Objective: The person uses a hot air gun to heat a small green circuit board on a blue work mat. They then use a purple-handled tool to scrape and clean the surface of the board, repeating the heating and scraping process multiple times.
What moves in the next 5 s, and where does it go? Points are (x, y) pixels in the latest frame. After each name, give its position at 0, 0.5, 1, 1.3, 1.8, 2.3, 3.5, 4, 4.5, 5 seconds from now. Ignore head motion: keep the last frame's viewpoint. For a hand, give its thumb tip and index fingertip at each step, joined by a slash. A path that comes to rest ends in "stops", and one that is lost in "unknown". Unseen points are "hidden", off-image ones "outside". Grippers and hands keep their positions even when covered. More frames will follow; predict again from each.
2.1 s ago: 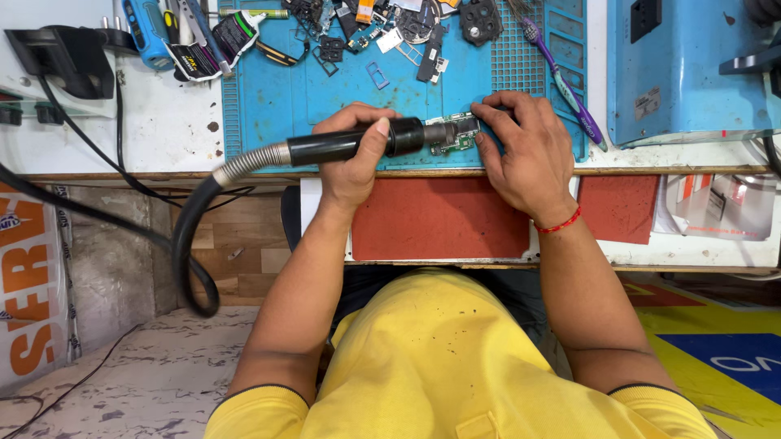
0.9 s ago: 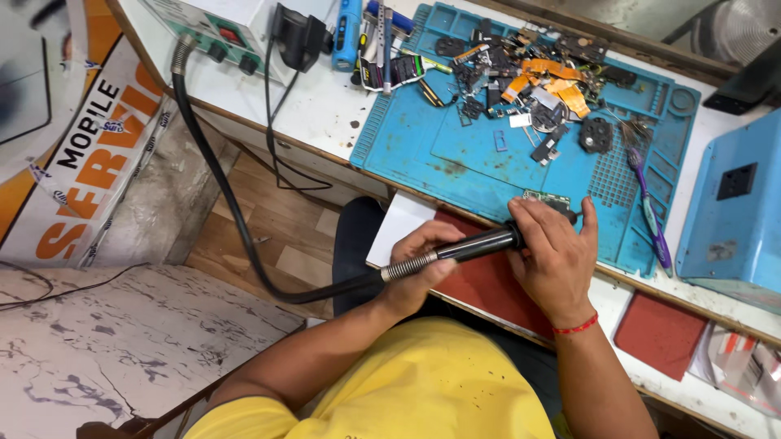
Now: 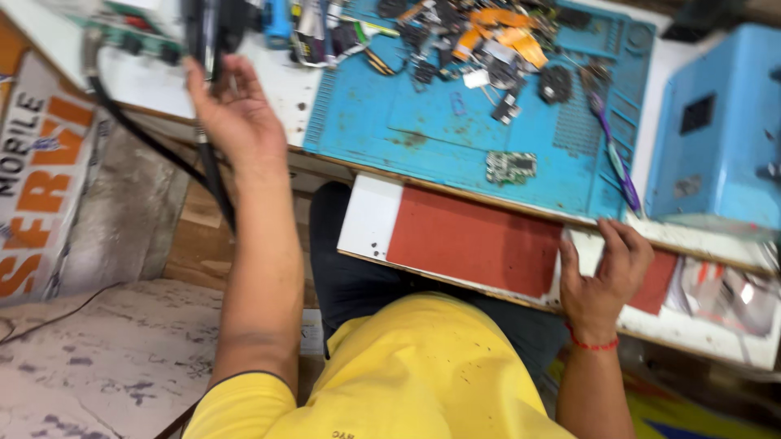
black hot air gun: (205, 43) (204, 20) stops
purple toothbrush: (611, 146) (609, 124) (538, 188) (520, 199) (537, 194) (545, 176) (526, 202) (528, 179) (530, 191) (539, 166)
small green circuit board: (510, 167) (510, 167) (514, 158) (515, 164) (515, 168) (512, 161) (512, 163) (510, 161) (512, 159) (510, 150)
left hand: (183, 69)/(198, 55) (462, 166)/(454, 148) (502, 186)/(492, 150) (500, 185)/(488, 152) (493, 184)/(495, 170) (491, 189)/(496, 176) (499, 182)/(497, 144) (500, 183)/(496, 148) (495, 183)/(488, 143) (496, 179)/(490, 143)
right hand: (564, 238)/(599, 220) (612, 139)/(628, 119) (550, 225)/(544, 185) (543, 232)/(533, 196) (539, 219)/(531, 183) (550, 229)/(543, 197) (548, 223)/(537, 188) (552, 213)/(539, 176) (540, 221)/(536, 189) (536, 218)/(530, 184)

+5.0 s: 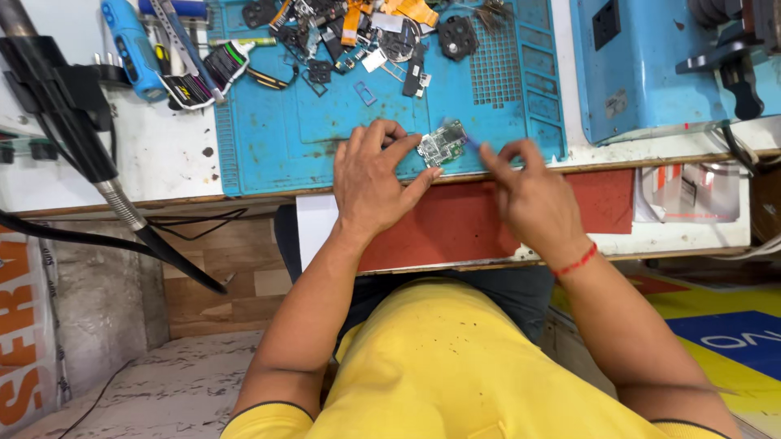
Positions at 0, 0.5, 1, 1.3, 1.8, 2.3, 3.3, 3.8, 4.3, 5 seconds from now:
purple toothbrush: (477, 146) (462, 169) (468, 184) (483, 168) (473, 140) (453, 171) (472, 148) (496, 148) (466, 177) (492, 153)
small green circuit board: (442, 143) (441, 148) (455, 149) (453, 150) (446, 142) (452, 144) (447, 151) (456, 145) (458, 150) (451, 148)
left hand: (437, 177)/(420, 143) (436, 177)/(418, 145) (447, 177)/(440, 140) (436, 178)/(430, 164) (436, 171)/(431, 167) (436, 169)/(430, 167) (449, 185)/(429, 147) (444, 177)/(425, 142) stops
right hand: (489, 199)/(473, 169) (491, 192)/(474, 160) (504, 211)/(483, 176) (495, 211)/(478, 178) (493, 185)/(476, 161) (487, 191)/(466, 168) (499, 201)/(484, 172) (535, 170)/(501, 151) (509, 180)/(481, 161) (506, 208)/(493, 174)

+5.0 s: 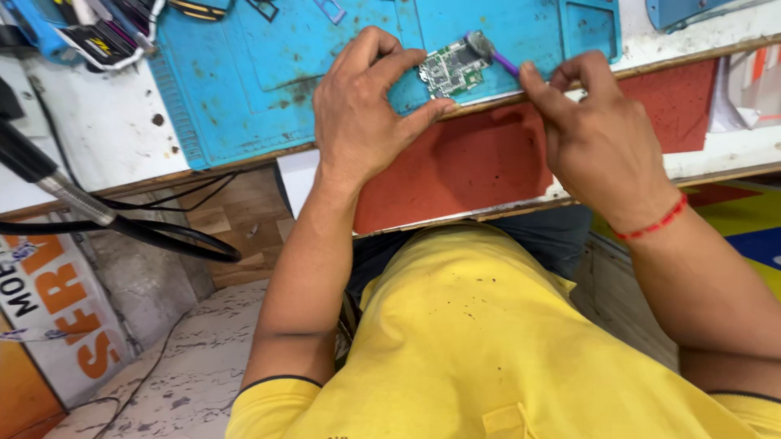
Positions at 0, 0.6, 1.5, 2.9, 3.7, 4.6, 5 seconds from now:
purple toothbrush: (511, 68) (495, 84) (494, 63) (463, 120) (494, 122) (466, 137) (502, 86)
small green circuit board: (453, 69) (458, 69) (453, 74) (453, 71) (460, 87) (463, 93) (456, 78)
left hand: (449, 112)/(419, 60) (449, 115)/(418, 61) (453, 120)/(421, 69) (442, 115)/(421, 58) (447, 126)/(437, 68) (454, 127)/(433, 86) (451, 124)/(427, 87)
right hand: (534, 143)/(514, 99) (521, 132)/(500, 94) (518, 132)/(498, 93) (535, 154)/(505, 108) (529, 155)/(509, 107) (511, 161)/(486, 118) (531, 137)/(502, 94)

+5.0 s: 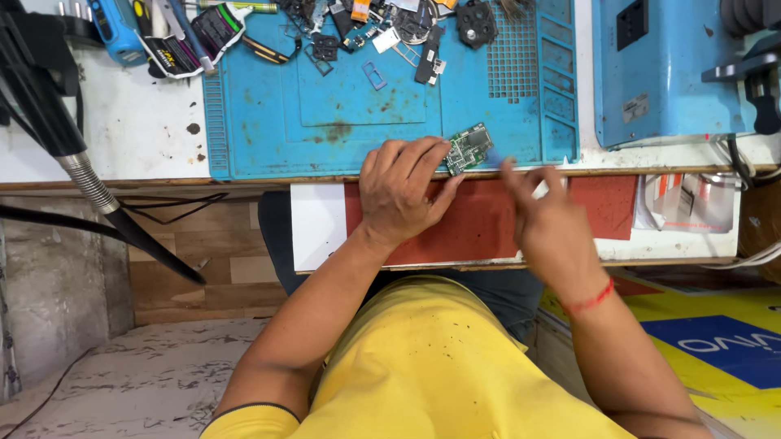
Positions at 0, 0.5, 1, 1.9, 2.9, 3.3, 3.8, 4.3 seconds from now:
purple toothbrush: (498, 160) (487, 167) (470, 181) (489, 191) (468, 174) (468, 179) (485, 171) (492, 140)
right hand: (516, 202)/(498, 166) (512, 204)/(495, 169) (514, 202)/(492, 168) (520, 217)/(495, 172) (506, 213)/(482, 172) (499, 222)/(474, 182) (501, 211)/(483, 172) (514, 201)/(489, 163)

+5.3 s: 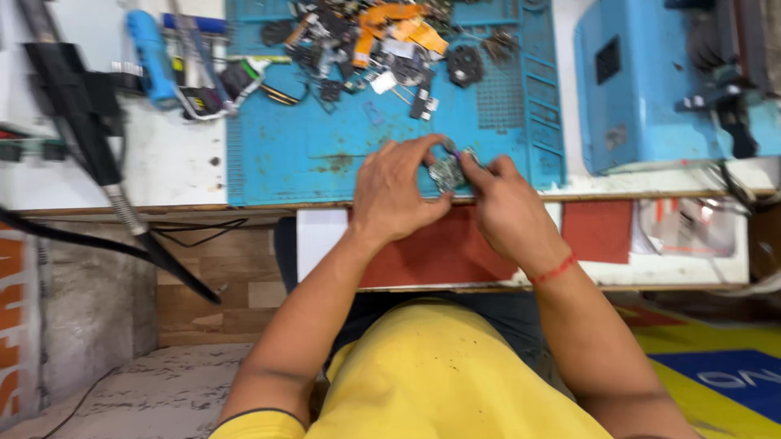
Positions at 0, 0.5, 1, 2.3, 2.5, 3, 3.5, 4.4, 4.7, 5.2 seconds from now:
purple toothbrush: (456, 152) (490, 184) (477, 161) (480, 148) (479, 145) (466, 167) (456, 193) (488, 161) (462, 188) (466, 183)
left hand: (444, 199)/(438, 143) (449, 192)/(435, 154) (449, 193)/(432, 160) (446, 191)/(430, 159) (447, 191)/(430, 158) (448, 191)/(431, 158) (448, 192)/(432, 153) (449, 193)/(431, 165) stops
right hand: (490, 211)/(466, 167) (495, 211)/(475, 177) (505, 201)/(476, 173) (504, 197)/(478, 169) (507, 197)/(476, 169) (498, 195)/(473, 168) (493, 208)/(464, 181) (500, 208)/(484, 171) (503, 211)/(482, 179) (493, 200)/(472, 165)

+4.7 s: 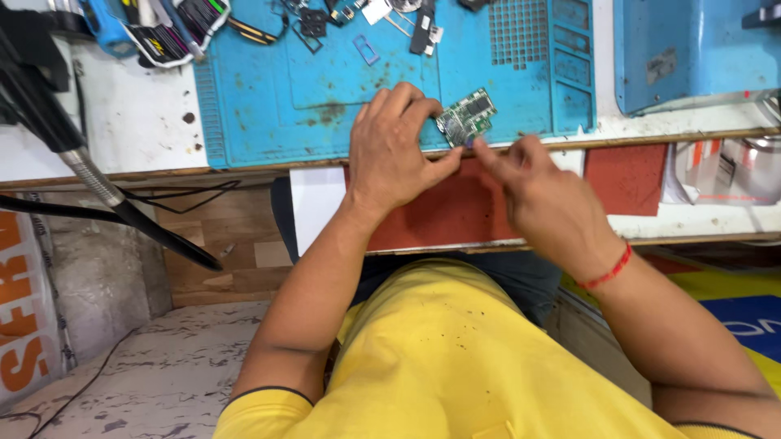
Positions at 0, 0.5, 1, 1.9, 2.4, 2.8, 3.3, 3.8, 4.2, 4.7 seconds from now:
purple toothbrush: (471, 140) (476, 134) (492, 109) (502, 102) (512, 125) (465, 110) (473, 143) (466, 143) (475, 131) (467, 142)
right hand: (519, 165)/(495, 128) (508, 153)/(483, 111) (513, 158)/(489, 128) (527, 169)/(505, 129) (524, 149)/(501, 111) (508, 160)/(484, 120) (525, 170)/(490, 129) (528, 171)/(485, 132) (518, 161)/(484, 120) (507, 172)/(486, 130)

